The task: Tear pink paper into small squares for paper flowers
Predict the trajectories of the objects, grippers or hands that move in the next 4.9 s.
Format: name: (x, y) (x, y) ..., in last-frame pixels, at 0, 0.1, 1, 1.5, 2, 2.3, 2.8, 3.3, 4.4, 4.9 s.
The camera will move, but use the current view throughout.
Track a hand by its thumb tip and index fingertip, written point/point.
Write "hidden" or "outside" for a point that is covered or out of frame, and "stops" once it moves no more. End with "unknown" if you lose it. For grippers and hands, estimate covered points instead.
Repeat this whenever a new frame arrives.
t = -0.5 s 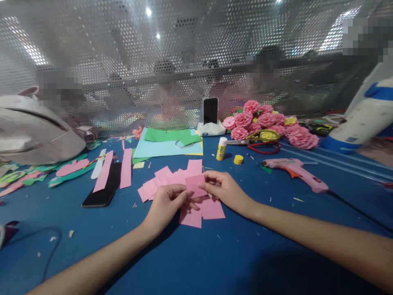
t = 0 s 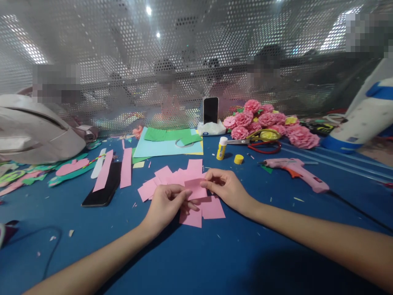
folded pink paper piece: (196, 188) (196, 189) (194, 186) (193, 185) (199, 193) (200, 194) (195, 196) (193, 197) (193, 200) (197, 197)
left hand: (195, 188)/(196, 199) (195, 189)/(195, 200) (193, 187)/(191, 199) (193, 186)/(187, 199) (197, 193)/(198, 209) (196, 192)/(198, 207) (197, 197)/(189, 190) (194, 194)/(186, 191) (197, 195)/(192, 196) (193, 194)/(190, 182)
right hand: (199, 181)/(208, 188) (199, 181)/(208, 188) (197, 186)/(212, 200) (199, 187)/(211, 199) (200, 182)/(215, 196) (203, 180)/(218, 201) (205, 182)/(199, 189) (197, 200)/(195, 191) (195, 199)/(199, 193) (202, 188)/(203, 185)

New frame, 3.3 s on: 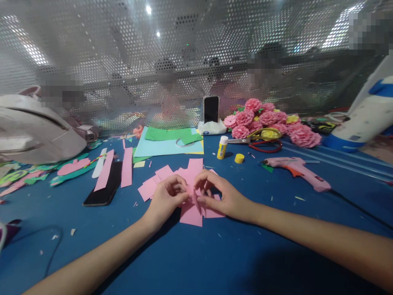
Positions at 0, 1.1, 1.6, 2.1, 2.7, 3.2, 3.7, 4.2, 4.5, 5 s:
folded pink paper piece: (193, 196) (193, 200) (197, 196) (198, 203) (200, 210) (199, 206) (196, 196) (196, 196) (196, 194) (200, 187)
left hand: (195, 193)/(186, 190) (197, 194)/(193, 195) (194, 193)/(190, 182) (194, 196)/(195, 202) (193, 199)/(194, 206) (193, 194)/(193, 202) (193, 189)/(187, 195) (192, 188)/(187, 194) (193, 191)/(185, 198) (192, 187)/(185, 192)
right hand: (197, 199)/(195, 190) (195, 198)/(199, 193) (203, 187)/(203, 184) (201, 194)/(205, 201) (202, 199)/(207, 207) (197, 193)/(204, 203) (196, 189)/(203, 190) (196, 187)/(206, 191) (197, 186)/(206, 190) (198, 188)/(202, 185)

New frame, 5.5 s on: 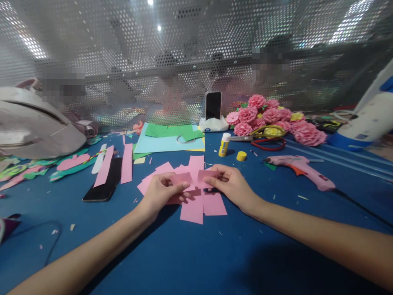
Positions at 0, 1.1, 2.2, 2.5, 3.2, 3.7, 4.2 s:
folded pink paper piece: (206, 179) (202, 177) (194, 177) (194, 175) (200, 167) (200, 169) (201, 170)
small pink paper square: (182, 182) (172, 166) hidden hidden hidden hidden hidden
left hand: (192, 183)/(186, 186) (165, 165)/(169, 169) (181, 184)/(177, 177) (175, 174)/(176, 178) (186, 182)/(187, 182) (188, 181)/(191, 187) unknown
right hand: (203, 177)/(210, 181) (210, 171)/(206, 169) (212, 168)/(207, 168) (212, 169)/(208, 164) stops

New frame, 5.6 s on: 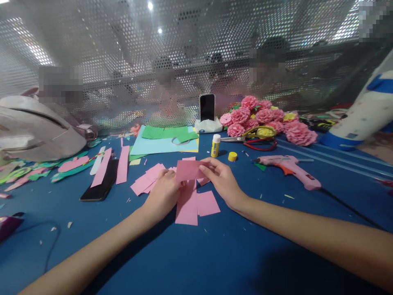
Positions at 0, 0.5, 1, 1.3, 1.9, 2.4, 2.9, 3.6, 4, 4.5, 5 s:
folded pink paper piece: (189, 170) (189, 171) (190, 170) (190, 170) (188, 170) (183, 175) (180, 181) (182, 182) stops
left hand: (177, 184)/(186, 188) (188, 184)/(193, 186) (183, 188)/(193, 188) (184, 188)/(194, 191) (135, 146)/(137, 137) (187, 176)/(186, 172) (184, 181)/(185, 181) (185, 183)/(186, 189) (184, 180)/(184, 181) (182, 184)/(174, 173) (180, 182)/(179, 182)
right hand: (200, 166)/(198, 167) (199, 165)/(198, 167) (199, 166)/(198, 167) (199, 166)/(197, 166) (199, 166)/(198, 166) (196, 171)/(195, 166) (197, 177)/(188, 183) (192, 185)/(185, 190) (189, 178)/(190, 174) (189, 176)/(193, 179) (190, 176)/(193, 178)

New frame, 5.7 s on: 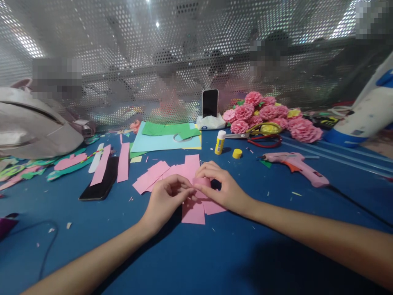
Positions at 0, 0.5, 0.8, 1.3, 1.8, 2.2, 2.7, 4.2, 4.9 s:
folded pink paper piece: (200, 188) (201, 189) (201, 189) (202, 190) (201, 190) (201, 191) (201, 191) (203, 181) (191, 187)
left hand: (197, 189)/(192, 189) (194, 188)/(192, 189) (195, 188)/(193, 189) (194, 190)/(195, 192) (193, 190)/(194, 192) (193, 189)/(193, 191) (192, 190)/(193, 193) (151, 153)/(155, 150) (192, 184)/(187, 183)
right hand: (195, 185)/(199, 188) (197, 185)/(200, 189) (197, 186)/(200, 189) (198, 188)/(200, 191) (196, 186)/(199, 191) (196, 185)/(198, 191) (196, 184)/(198, 191) (204, 178)/(202, 181) (197, 189)/(189, 179)

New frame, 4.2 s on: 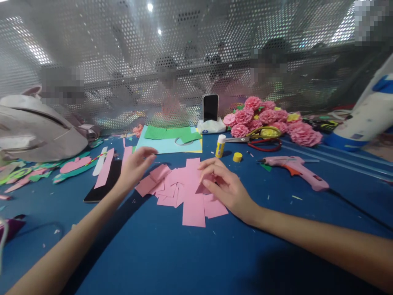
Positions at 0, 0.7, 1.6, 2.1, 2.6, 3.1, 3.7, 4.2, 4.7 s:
folded pink paper piece: (203, 184) (192, 190) (197, 194) (192, 186) (191, 186) (192, 189) stops
left hand: (153, 157)/(157, 153) (193, 187)/(188, 186) (196, 190)/(197, 195) (189, 182)/(184, 195) (190, 183)/(183, 197) (189, 185)/(188, 196) (191, 187)/(195, 192) (191, 186)/(194, 193) (189, 184)/(196, 185)
right hand: (204, 181)/(202, 184) (197, 192)/(190, 182) (193, 201)/(187, 174) (195, 184)/(199, 184) (194, 185)/(201, 184) (195, 182)/(204, 188) (196, 181)/(206, 190) (201, 173)/(207, 187) (193, 185)/(208, 202)

